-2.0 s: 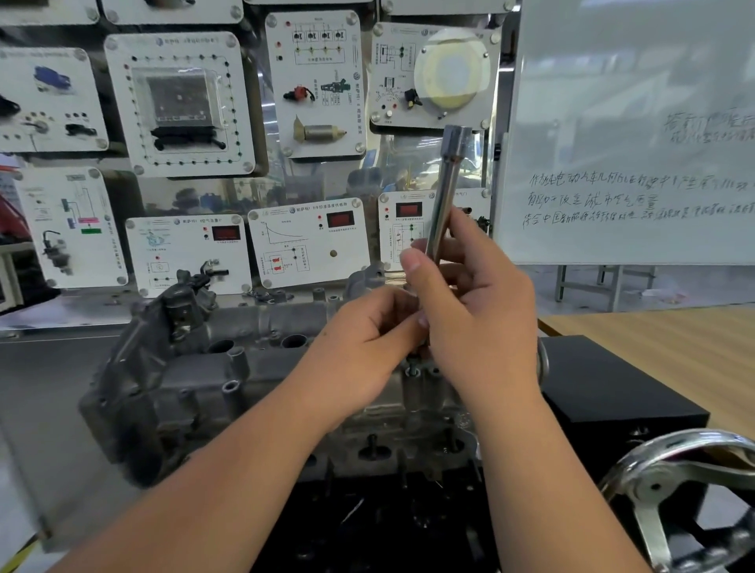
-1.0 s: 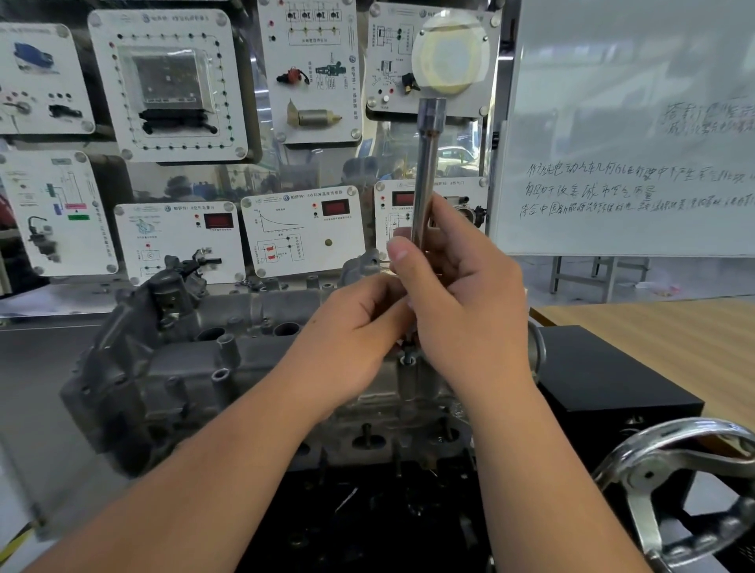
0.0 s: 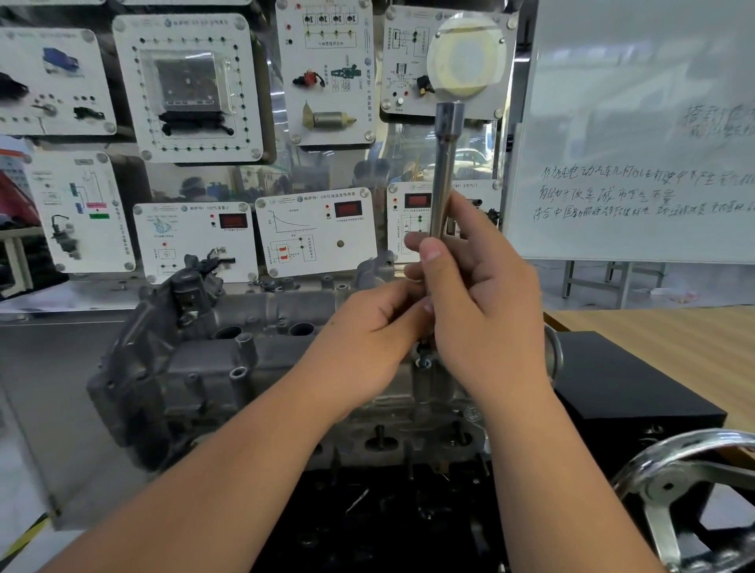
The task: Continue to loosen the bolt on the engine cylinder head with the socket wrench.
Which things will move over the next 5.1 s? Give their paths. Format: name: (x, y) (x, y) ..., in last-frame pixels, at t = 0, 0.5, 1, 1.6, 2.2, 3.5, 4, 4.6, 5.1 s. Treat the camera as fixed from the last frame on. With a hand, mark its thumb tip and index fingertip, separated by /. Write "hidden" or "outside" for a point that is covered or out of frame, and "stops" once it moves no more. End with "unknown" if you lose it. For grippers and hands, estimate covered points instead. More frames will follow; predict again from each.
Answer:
right hand: (431, 240)/(440, 184) (433, 243)/(447, 185) (432, 237)/(439, 192) (433, 241)/(427, 213) (440, 241)/(425, 209) (431, 240)/(454, 185) (427, 243)/(435, 195) (436, 245)/(427, 229) (439, 245)/(450, 182)

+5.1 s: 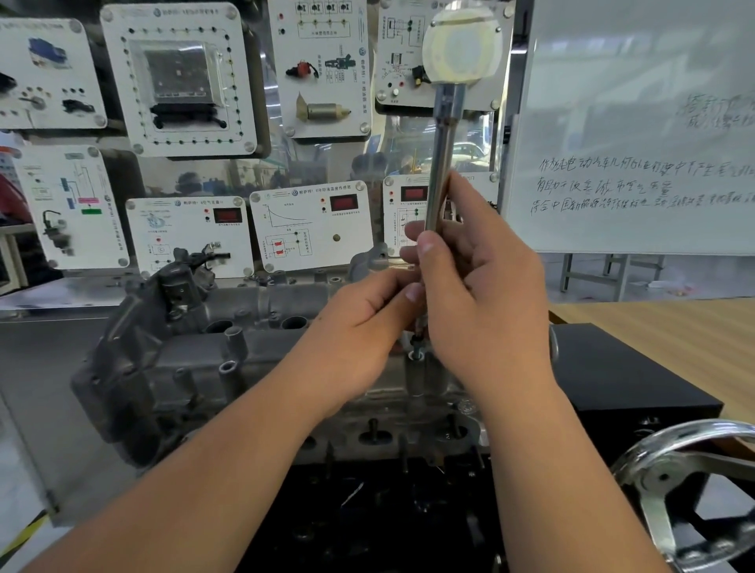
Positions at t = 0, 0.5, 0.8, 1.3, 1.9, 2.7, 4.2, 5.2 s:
left hand: (424, 276)/(443, 286) (426, 281)/(443, 291) (431, 281)/(438, 293) (438, 289)/(444, 297) (428, 294)/(452, 294) (425, 289)/(444, 288) (432, 284)/(442, 287) (434, 287)/(439, 288)
right hand: (431, 233)/(442, 169) (427, 226)/(454, 156) (428, 230)/(424, 182) (436, 227)/(433, 182) (431, 229)/(445, 178) (425, 226)/(454, 154) (420, 225)/(443, 172) (412, 226)/(429, 187)

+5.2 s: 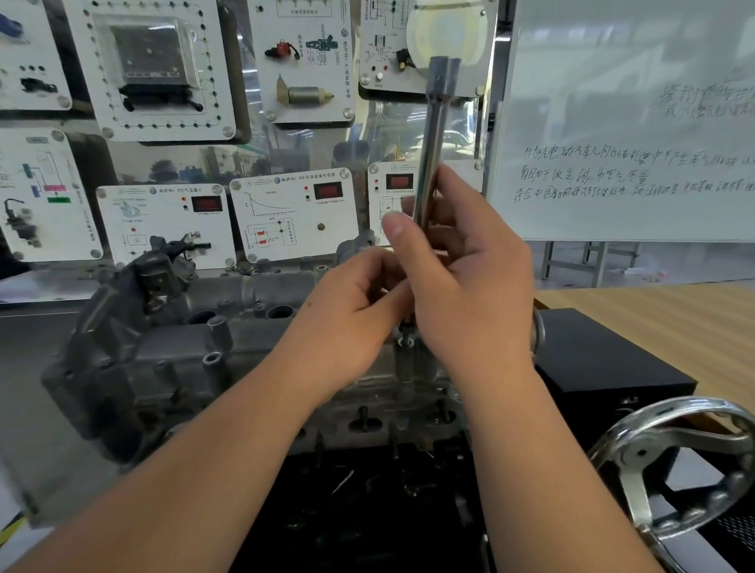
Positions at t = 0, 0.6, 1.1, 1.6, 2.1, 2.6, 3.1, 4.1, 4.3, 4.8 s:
right hand: (401, 210)/(418, 169) (404, 219)/(407, 188) (417, 217)/(422, 180) (411, 220)/(408, 178) (424, 211)/(413, 192) (415, 214)/(421, 169) (415, 207)/(406, 222) (422, 209)/(415, 178) (414, 205)/(431, 159) (423, 209)/(454, 147)

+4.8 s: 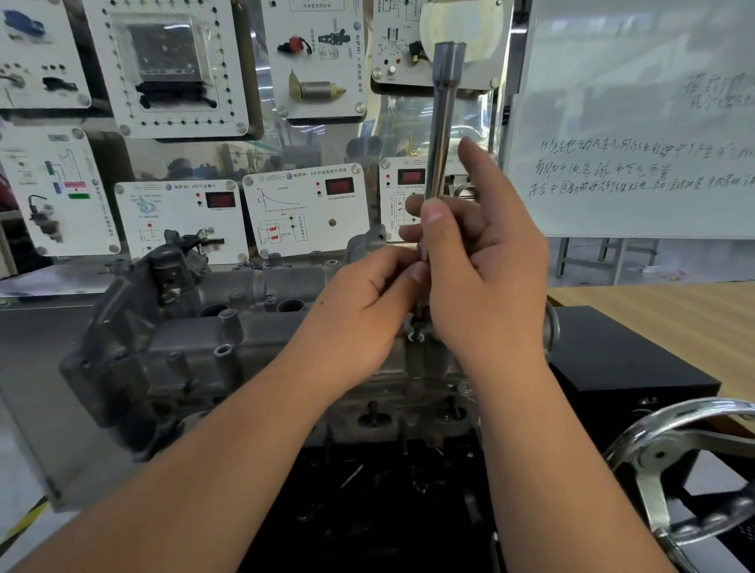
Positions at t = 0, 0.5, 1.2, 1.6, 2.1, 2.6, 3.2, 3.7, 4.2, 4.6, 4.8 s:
left hand: (427, 255)/(445, 264) (429, 264)/(447, 266) (434, 269)/(435, 256) (437, 270)/(438, 267) (439, 275)/(435, 264) (435, 272)/(433, 270) (431, 253)/(439, 263) (431, 258)/(446, 270) (427, 257)/(441, 267) (437, 271)/(436, 277) (429, 260)/(451, 262)
right hand: (435, 201)/(467, 137) (433, 202)/(441, 150) (410, 210)/(418, 178) (416, 203)/(424, 165) (411, 205)/(430, 157) (413, 208)/(420, 173) (419, 210)/(413, 193) (428, 201)/(423, 173) (424, 203)/(423, 162) (432, 197)/(432, 168) (432, 201)/(447, 140)

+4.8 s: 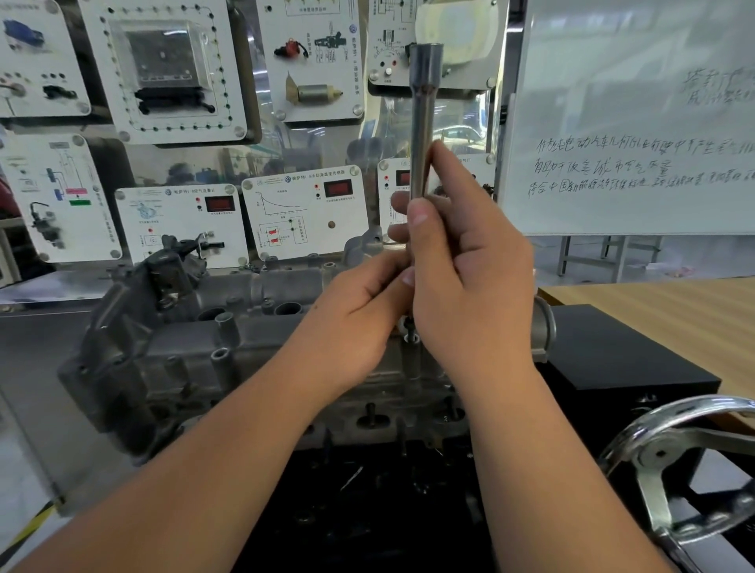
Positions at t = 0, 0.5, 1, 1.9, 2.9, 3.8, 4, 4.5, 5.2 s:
steel socket wrench extension bar: (419, 167) (427, 166) (437, 167) (432, 166) (422, 166) (426, 168) stops
right hand: (424, 203)/(438, 142) (433, 198)/(441, 144) (438, 195)/(426, 168) (421, 205)/(410, 195) (419, 199)/(420, 154) (427, 205)/(433, 156) (413, 197)/(425, 159) (413, 200)/(420, 166) (427, 200)/(435, 146)

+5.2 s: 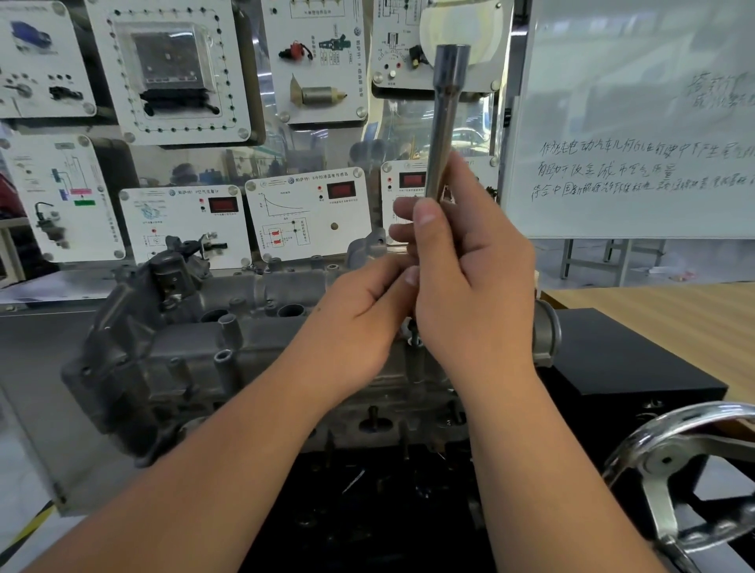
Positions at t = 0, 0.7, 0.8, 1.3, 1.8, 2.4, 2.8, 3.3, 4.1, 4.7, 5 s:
steel socket wrench extension bar: (436, 169) (433, 168) (436, 169) (441, 170) (428, 170) (440, 170) (424, 169) (440, 169) (432, 168) (401, 175) (402, 180)
left hand: (427, 259)/(447, 269) (434, 279)/(433, 279) (427, 268)/(446, 272) (422, 261)/(443, 274) (420, 256)/(441, 268) (429, 266)/(446, 269) (423, 261)/(444, 269) (430, 260)/(446, 261) (427, 262)/(434, 270) (424, 264)/(429, 279) (423, 265)/(425, 284)
right hand: (433, 202)/(441, 149) (427, 201)/(426, 172) (437, 202)/(433, 168) (441, 201)/(435, 168) (429, 206)/(426, 172) (434, 202)/(458, 142) (427, 208)/(433, 162) (439, 201)/(456, 144) (428, 207)/(431, 166) (417, 217)/(400, 207) (433, 270)/(418, 278)

